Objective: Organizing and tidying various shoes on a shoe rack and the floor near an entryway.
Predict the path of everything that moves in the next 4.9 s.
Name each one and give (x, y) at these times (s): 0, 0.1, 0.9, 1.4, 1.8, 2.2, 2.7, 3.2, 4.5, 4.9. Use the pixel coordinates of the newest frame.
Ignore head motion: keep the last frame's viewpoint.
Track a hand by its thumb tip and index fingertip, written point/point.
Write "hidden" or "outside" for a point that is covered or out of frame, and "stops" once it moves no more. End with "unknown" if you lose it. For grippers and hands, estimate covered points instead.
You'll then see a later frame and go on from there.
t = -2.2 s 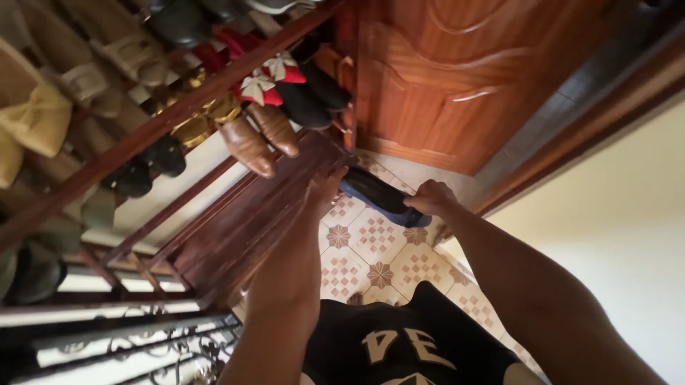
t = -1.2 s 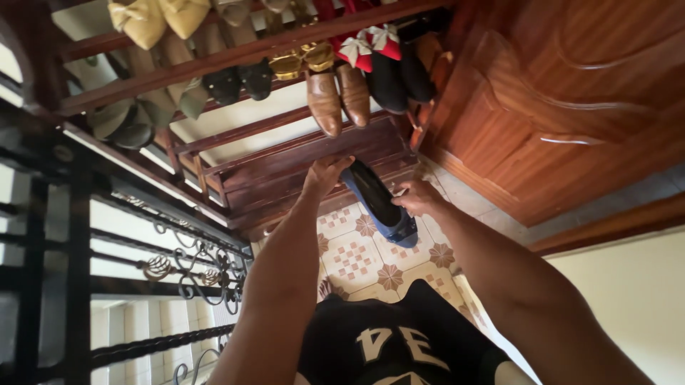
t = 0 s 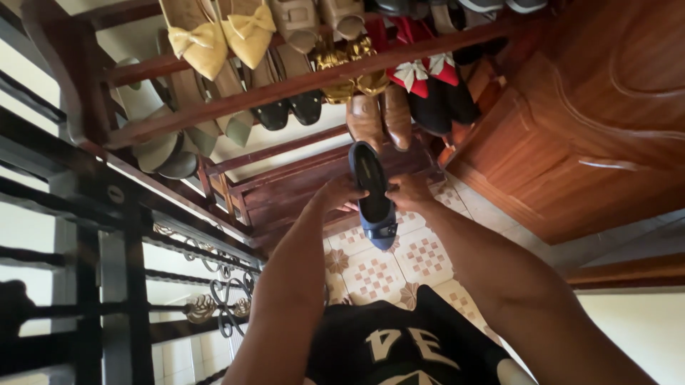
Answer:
navy blue ballet flat: (372, 196) (367, 194) (343, 169) (345, 147) (343, 143) (349, 139) (347, 125) (353, 124) (347, 124) (344, 122)
left hand: (368, 193)/(365, 190) (358, 192)/(356, 191) (332, 166)/(334, 168) (342, 162)/(339, 165) (341, 161)/(342, 164) (345, 153)/(348, 155) (336, 123)/(336, 121) (344, 103)/(341, 104) (342, 112)/(334, 116) (339, 120)/(336, 118)
right hand: (386, 195)/(385, 189) (379, 193)/(382, 182) (353, 162)/(356, 157) (355, 142)/(354, 141) (353, 134)/(353, 129) (358, 127)/(359, 127) (352, 116)/(359, 112) (365, 131)/(357, 118) (349, 115)/(342, 106) (350, 118)/(349, 110)

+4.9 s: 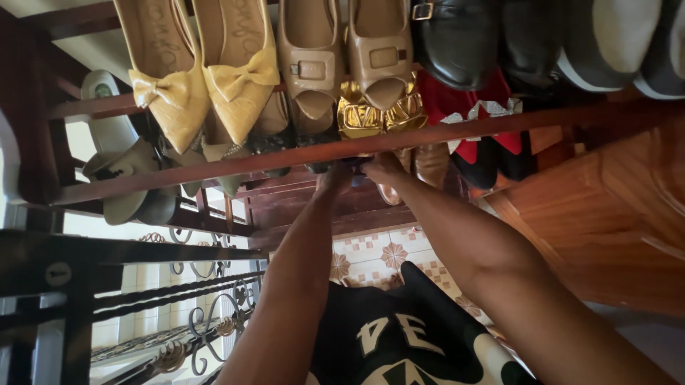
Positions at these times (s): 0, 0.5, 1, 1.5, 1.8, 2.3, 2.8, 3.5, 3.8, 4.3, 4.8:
left hand: (351, 168)/(349, 161) (360, 175)/(339, 162) (385, 178)/(373, 169) (450, 190)/(439, 183) (471, 192)/(463, 189) (477, 209)/(467, 203) (509, 255)/(497, 247) (566, 364)/(542, 347) outside/(556, 369) outside outside
right hand: (364, 168)/(366, 155) (375, 181)/(380, 160) (402, 196)/(410, 173) (461, 211)/(474, 191) (478, 223)/(494, 206) (481, 241)/(497, 234) (505, 292)/(519, 282) outside outside outside outside

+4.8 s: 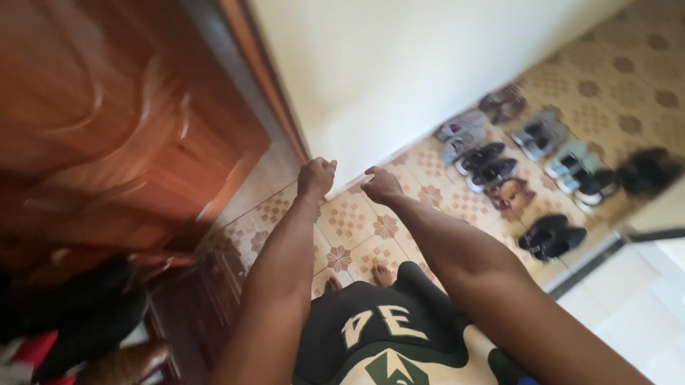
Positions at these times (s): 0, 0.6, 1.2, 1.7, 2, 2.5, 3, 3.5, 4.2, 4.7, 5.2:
left hand: (335, 161)/(328, 167) (379, 174)/(372, 178) (375, 166)/(366, 168) (419, 164)/(409, 168) (445, 170)/(433, 173) (473, 178)/(464, 179) (486, 164)/(473, 164) (487, 165)/(475, 167) (488, 180)/(477, 181) (475, 198)/(466, 198) (459, 213)/(450, 211)
right hand: (364, 185)/(368, 172) (401, 210)/(408, 198) (396, 195)/(403, 183) (438, 191)/(445, 185) (460, 200)/(468, 194) (495, 214)/(499, 211) (485, 197)/(491, 199) (485, 202)/(488, 204) (495, 212)/(497, 215) (491, 227)/(491, 231) (474, 236)/(475, 239)

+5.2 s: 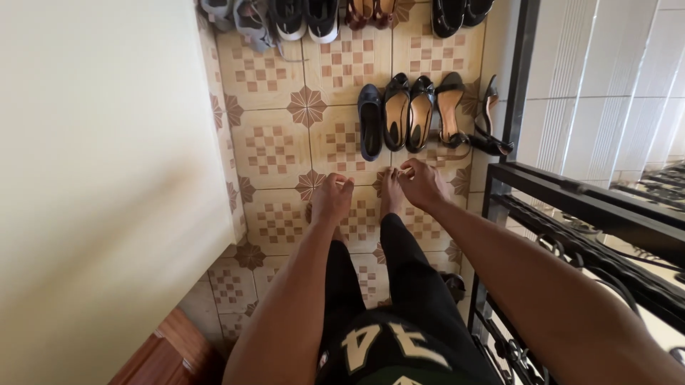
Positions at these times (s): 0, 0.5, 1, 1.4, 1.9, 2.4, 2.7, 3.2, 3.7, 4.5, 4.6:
navy blue ballet flat: (370, 122) (370, 122) (370, 122) (370, 122) (370, 121) (370, 121) (366, 120) (362, 132) (343, 128) (305, 152) (298, 162)
left hand: (353, 179)/(344, 181) (358, 157)/(351, 158) (365, 150)/(358, 153) (373, 145)/(366, 148) (381, 153)/(368, 150) (364, 152)/(360, 146) (349, 153)/(344, 141) (324, 154)/(324, 140) (273, 154)/(268, 151) (173, 267)/(181, 242) (154, 279)/(168, 257)
right hand: (399, 174)/(404, 167) (395, 152)/(398, 146) (396, 148)/(398, 145) (400, 140)/(401, 136) (400, 144)/(400, 139) (391, 129)/(391, 127) (383, 116)/(406, 92) (370, 121)/(387, 93) (360, 120)/(392, 89) (316, 194)/(384, 99) (307, 197)/(366, 100)

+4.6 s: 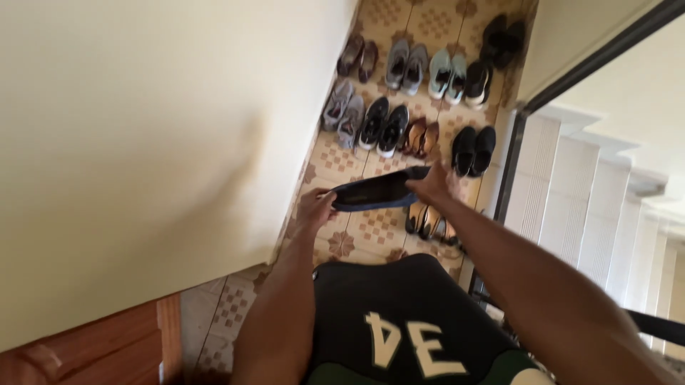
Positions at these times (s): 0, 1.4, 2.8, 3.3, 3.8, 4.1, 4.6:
navy blue ballet flat: (377, 190) (311, 198) outside outside outside outside outside
left hand: (334, 192)/(332, 191) (255, 223)/(255, 220) outside outside outside outside outside
right hand: (407, 181)/(440, 154) (337, 155)/(351, 165) (268, 361)/(269, 330) outside outside outside outside

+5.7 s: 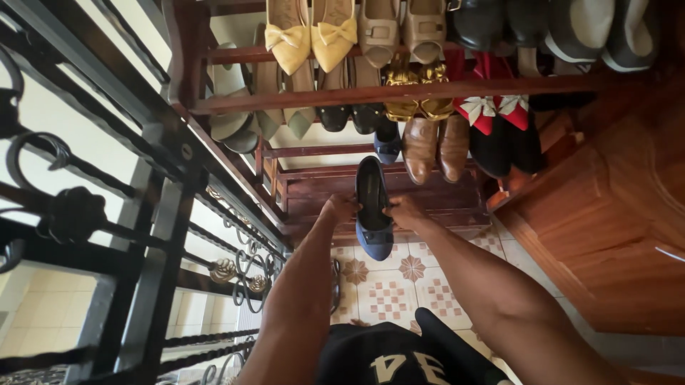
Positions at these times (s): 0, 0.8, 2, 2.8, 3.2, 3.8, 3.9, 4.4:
navy blue ballet flat: (372, 207) (375, 191) (383, 166) (371, 141) (366, 144) (369, 139) stops
left hand: (362, 205)/(365, 197) (364, 189)/(363, 185) (369, 187)/(368, 185) (359, 132)/(352, 131) (356, 129)/(350, 135) (363, 123)/(356, 120) (366, 118)/(359, 114) (376, 104)/(369, 101)
right hand: (382, 210)/(380, 209) (385, 190)/(384, 188) (399, 163)/(400, 160) (376, 131)/(378, 133) (371, 140)/(376, 135) (380, 132)/(384, 127) (381, 138)/(383, 135) (370, 136)/(375, 133)

